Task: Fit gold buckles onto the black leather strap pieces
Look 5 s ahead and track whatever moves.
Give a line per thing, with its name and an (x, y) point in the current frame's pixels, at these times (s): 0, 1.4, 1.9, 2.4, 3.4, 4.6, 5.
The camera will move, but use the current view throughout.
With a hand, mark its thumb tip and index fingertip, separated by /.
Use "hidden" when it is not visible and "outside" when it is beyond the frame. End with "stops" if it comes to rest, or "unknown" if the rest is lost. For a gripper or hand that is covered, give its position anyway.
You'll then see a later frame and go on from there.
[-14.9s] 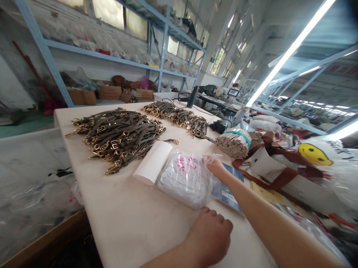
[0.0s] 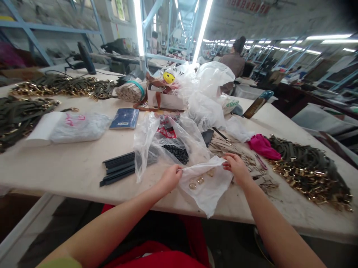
left hand: (181, 171)/(184, 171) (176, 158)/(178, 151) (192, 166)/(192, 166) (199, 163)/(200, 166) (185, 180)/(191, 178) (184, 174)/(191, 174) (188, 178)/(191, 180)
right hand: (228, 157)/(225, 155) (202, 170)/(201, 170) (211, 155)/(209, 156) (214, 149)/(214, 149) (208, 180)/(207, 176) (207, 186)/(204, 183) (214, 183)/(209, 180)

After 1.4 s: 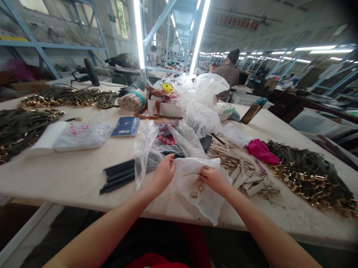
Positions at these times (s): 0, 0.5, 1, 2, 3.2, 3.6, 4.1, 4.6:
bunch of gold buckles: (197, 188) (203, 182) (204, 182) (201, 184) (198, 186) stops
left hand: (174, 164)/(176, 158) (190, 171)/(191, 172) (197, 169)/(197, 171) (183, 186)/(189, 184) (182, 180)/(189, 180) (186, 184)/(190, 186) (184, 190)/(188, 194) unknown
right hand: (200, 176)/(200, 176) (208, 161)/(206, 161) (211, 154)/(210, 154) (206, 186)/(205, 182) (205, 193)/(203, 189) (212, 189)/(208, 186) (212, 187)/(206, 184) (212, 188)/(205, 184)

